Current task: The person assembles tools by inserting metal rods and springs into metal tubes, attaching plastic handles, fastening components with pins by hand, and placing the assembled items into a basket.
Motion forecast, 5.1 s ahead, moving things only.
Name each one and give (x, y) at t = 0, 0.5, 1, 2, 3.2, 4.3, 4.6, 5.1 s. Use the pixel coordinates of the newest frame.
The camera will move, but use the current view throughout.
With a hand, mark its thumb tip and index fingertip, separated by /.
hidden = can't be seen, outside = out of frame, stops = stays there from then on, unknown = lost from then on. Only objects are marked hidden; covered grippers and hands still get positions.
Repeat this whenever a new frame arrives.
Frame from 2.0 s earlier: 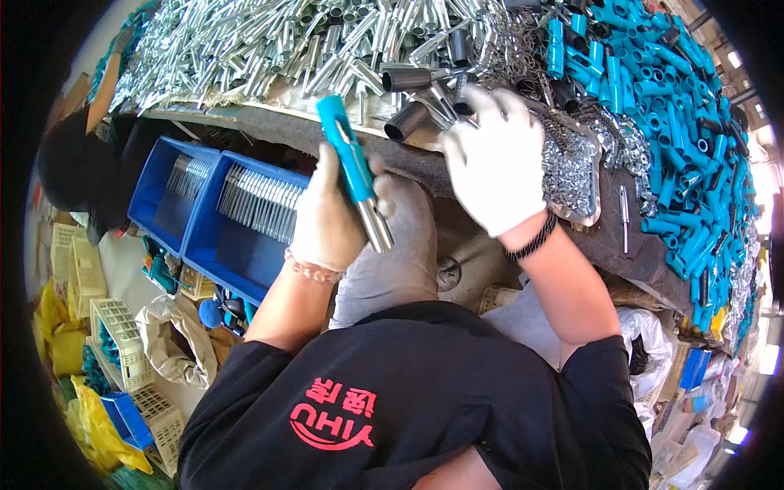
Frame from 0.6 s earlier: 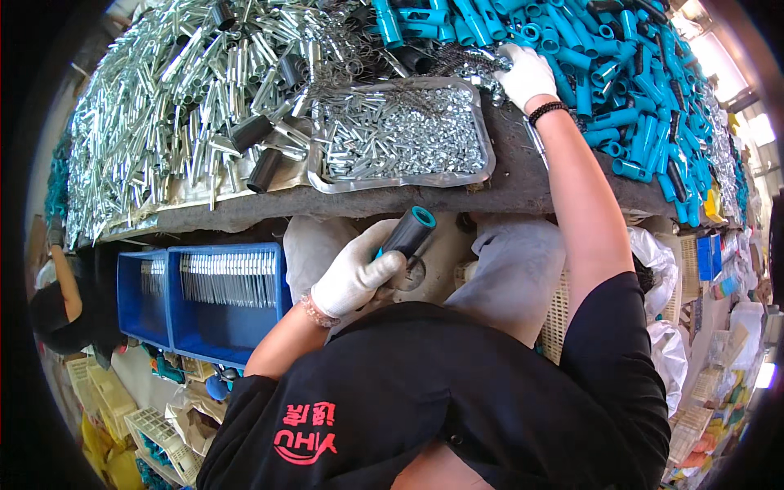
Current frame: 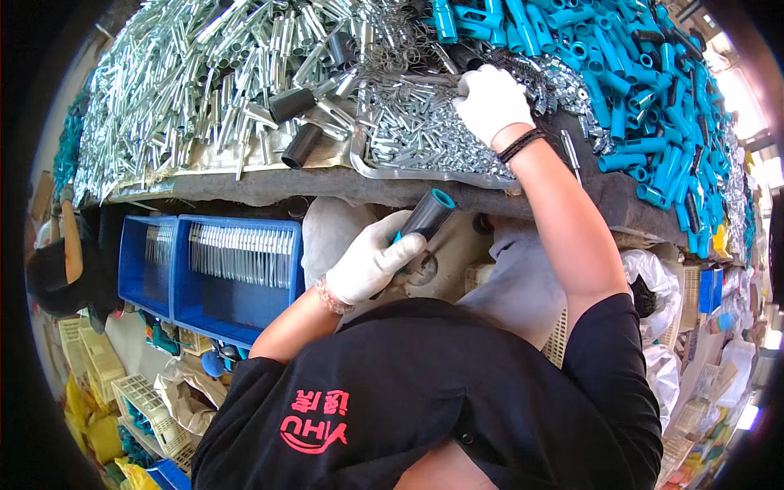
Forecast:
teal tool body with steel barrel: (402, 239) (382, 248) (411, 259) (437, 244) (394, 290) hidden hidden (407, 295)
black plastic grip sleeve: (428, 214) (410, 232) (438, 249) (463, 228) (424, 276) (436, 280) (430, 285) (437, 284)
dark coil spring: hidden (445, 213) (482, 236) (499, 203) hidden hidden hidden hidden
teal and black pistol-grip handle: hidden hidden hidden (652, 184) (507, 279) (516, 251) (511, 274) (530, 270)
left hand: (425, 238)/(429, 235) (411, 255)/(407, 225) (445, 277)/(433, 232) (476, 254)/(464, 220) (426, 309)/(419, 263) (429, 307)/(421, 264) (425, 314)/(422, 269) (441, 313)/(438, 276)
right hand: (457, 98)/(468, 88) (470, 206)/(476, 200) (515, 226)/(514, 202) (635, 187)/(656, 157) (524, 268)/(500, 254) (506, 274)/(552, 213) (513, 295)/(525, 265) (563, 285)/(569, 237)

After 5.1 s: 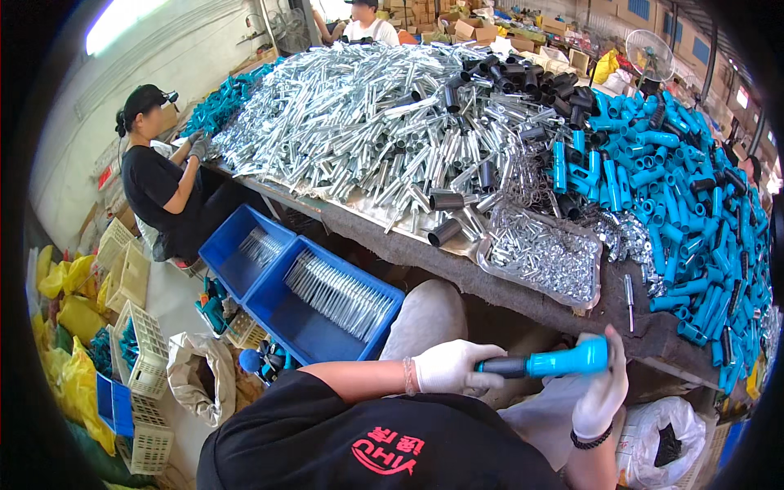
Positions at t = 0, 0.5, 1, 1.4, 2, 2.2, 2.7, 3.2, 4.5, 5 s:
teal tool body with steel barrel: (479, 366) (476, 377) (473, 390) (461, 361) (453, 358) (435, 361) (433, 339) (429, 342) (466, 331) (452, 346)
black plastic grip sleeve: (505, 366) (499, 383) (493, 395) (475, 361) (465, 356) (447, 362) (387, 309) (388, 314) (416, 319) (405, 335)
teal and black pistol-grip handle: (579, 359) (562, 384) (560, 398) (528, 355) (521, 319) (513, 353) (344, 262) (346, 265) (385, 299) (378, 315)
steel nozzle with rod: hidden hidden hidden hidden hidden hidden hidden hidden (544, 336) (514, 359)
left hand: (502, 385)/(506, 362) (488, 402)/(503, 373) (478, 403)/(495, 388) (477, 383)/(491, 372) (477, 374)/(481, 366) (453, 379)/(461, 369) (422, 326)/(440, 321) (423, 329)/(436, 326) (438, 306)/(471, 316) (430, 322)/(460, 331)
right hand: (602, 365)/(611, 329) (607, 348)/(598, 325) (605, 353)/(592, 338) (546, 436)/(535, 412) (535, 365)/(544, 335) (520, 377)/(539, 319) (643, 251)/(646, 239) (627, 220)/(653, 214) (541, 338)/(539, 321) (506, 366)/(513, 347)

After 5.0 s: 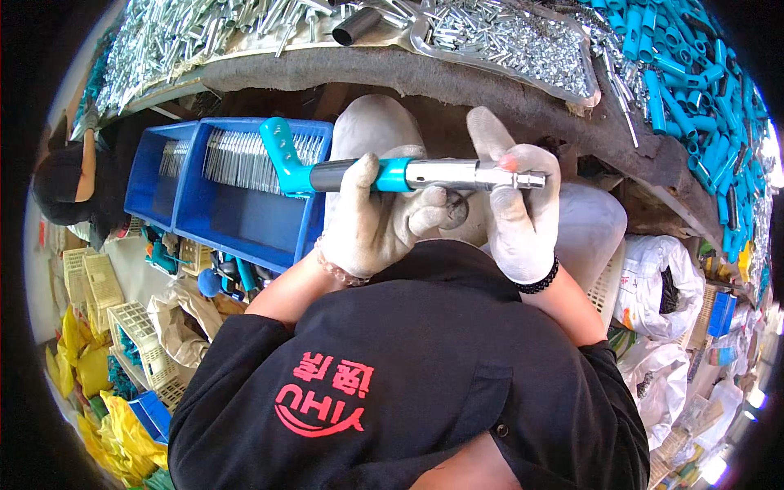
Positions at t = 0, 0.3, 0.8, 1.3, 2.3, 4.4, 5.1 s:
teal tool body with steel barrel: (407, 174) (405, 181) (406, 185) (410, 186) (405, 185) (387, 189) (394, 190)
black plastic grip sleeve: (333, 176) (311, 179) (321, 181) (330, 180) (325, 182) (314, 185) (320, 187)
teal and black pistol-grip handle: (285, 163) (232, 162) (249, 163) (263, 157) (262, 164) stops
steel nozzle with rod: (511, 179) (501, 193) (484, 195) (485, 196) (488, 193) (461, 199) (459, 200)
left hand: (362, 146)/(413, 149) (376, 167)/(419, 152) (382, 173)/(420, 164) (386, 168)/(420, 168) (383, 171)/(420, 167) (410, 189)/(420, 177) (419, 197)/(428, 182)
right hand: (499, 193)/(505, 160) (483, 207)/(496, 172) (477, 204)/(485, 191) (481, 211)/(485, 193) (480, 203)/(484, 179) (463, 196)/(465, 184) (464, 205)/(468, 186)

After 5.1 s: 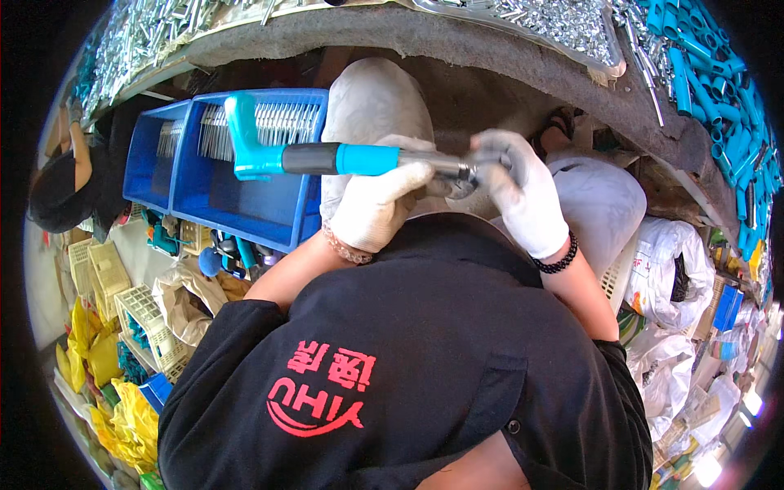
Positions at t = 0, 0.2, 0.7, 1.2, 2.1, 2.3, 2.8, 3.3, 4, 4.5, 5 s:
teal tool body with steel barrel: (394, 159) (392, 155) (352, 142) (343, 55) (386, 86) (392, 107) (454, 115) (480, 114) (446, 111) (348, 82) (440, 85)
black plastic grip sleeve: (311, 158) (310, 149) (271, 136) (238, 29) (323, 51) (339, 10) (428, 2) (444, 47) (387, 30) (267, 27) (400, 24)
teal and black pistol-grip handle: (247, 143) (254, 128) (168, 119) hidden (211, 0) hidden hidden outside outside outside outside
steel nozzle with rod: (468, 170) (474, 175) (441, 160) (463, 117) (477, 128) hidden hidden hidden hidden (488, 172) (487, 172)
left hand: (422, 167)/(433, 150) (419, 165)/(432, 151) (383, 122)/(401, 116) (425, 14)/(411, 75) (482, 91)/(450, 94) (434, 154)/(426, 148) (495, 203)/(484, 168) (555, 160)/(525, 145) (510, 136)/(511, 119) (423, 76)/(418, 86) (516, 105)/(494, 95)
right hand: (473, 176)/(478, 156) (465, 186)/(475, 159) (435, 157)/(445, 149) (446, 118)/(454, 112) (449, 143)/(448, 112) (440, 212)/(440, 208) (445, 211)/(432, 163) (489, 147)/(494, 124) (479, 184)/(469, 149) (460, 180)/(479, 165) (460, 144)/(464, 133)

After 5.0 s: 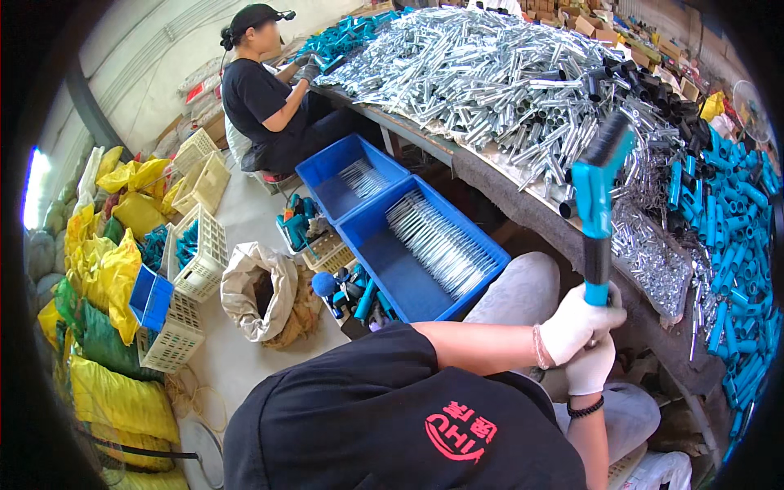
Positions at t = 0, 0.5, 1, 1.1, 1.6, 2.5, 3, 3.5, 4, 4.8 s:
teal tool body with steel barrel: (595, 298) (604, 303) (613, 368) (636, 392) outside (629, 335) (520, 289) (512, 294) (512, 286) (513, 271)
black plastic grip sleeve: (597, 260) (616, 256) (650, 416) (650, 436) outside (576, 360) (505, 270) (501, 271) (501, 264) (500, 251)
teal and black pistol-grip handle: (598, 175) (636, 169) (665, 419) (661, 435) (617, 482) (545, 359) (473, 213) (480, 210) (456, 217) (477, 196)
steel nozzle with rod: (587, 353) (585, 354) (568, 310) (616, 326) hidden (675, 311) (560, 347) (551, 347) (541, 346) (545, 336)
left hand: (621, 320)/(614, 312) (618, 343)/(621, 328) (603, 364)/(622, 354) (625, 388)/(649, 386) (597, 356)/(624, 351) (641, 362)/(632, 358) (543, 337)/(539, 332) (530, 344)/(524, 337) (526, 344)/(520, 337) (538, 327)/(532, 318)
right hand: (573, 335)/(579, 330) (564, 360)/(569, 358) (619, 386)/(634, 367) (632, 400)/(649, 387) outside (609, 395)/(630, 369) (549, 358)/(553, 365) (519, 357)/(521, 361) (529, 349)/(533, 353) (533, 340)/(532, 347)

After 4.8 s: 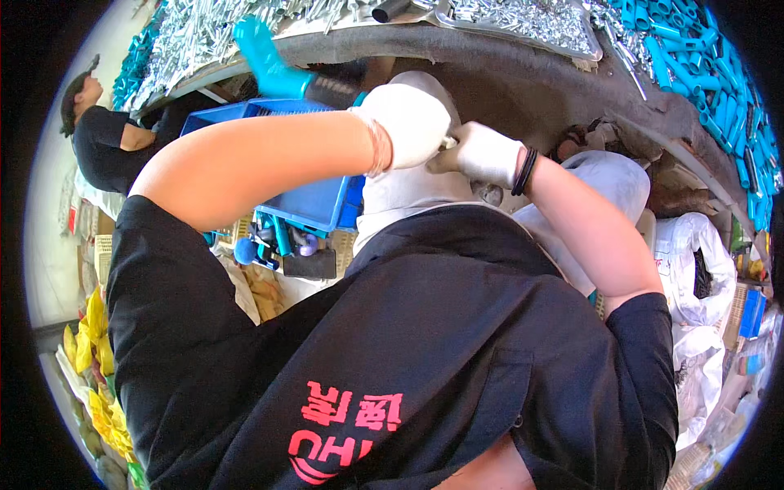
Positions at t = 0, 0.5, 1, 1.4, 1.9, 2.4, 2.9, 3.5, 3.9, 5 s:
teal tool body with steel barrel: (361, 100) (373, 102) (430, 61) (437, 164) (427, 105) (395, 131) (370, 152) (365, 149) (372, 89) (452, 108)
black plastic grip sleeve: (332, 92) (341, 86) (472, 101) hidden hidden hidden (344, 162) (341, 117) (340, 76) (486, 125)
teal and black pistol-grip handle: (268, 65) (275, 43) (479, 164) (533, 208) (429, 152) hidden hidden (256, 109) (263, 65) (548, 207)
steel nozzle with rod: (450, 142) (400, 81) (324, 6) (366, 165) (365, 50) hidden hidden (454, 133) (461, 141) (384, 86)
left hand: (429, 137)/(418, 132) (433, 147)/(424, 140) (433, 33)/(440, 33) (369, 171)/(377, 165) (441, 63)/(441, 68) (455, 128)/(445, 124) (437, 151)/(432, 157) (426, 152)/(418, 151) (438, 130)/(429, 128) (437, 123)/(433, 110)
right hand: (439, 154)/(445, 162) (433, 171)/(437, 180) (466, 115)/(462, 63) (457, 161)/(466, 145) (427, 132)/(441, 110) (480, 104)/(488, 103) (461, 122)/(469, 119) (464, 127)/(469, 123) (443, 169)/(461, 170) (469, 130)/(475, 102)

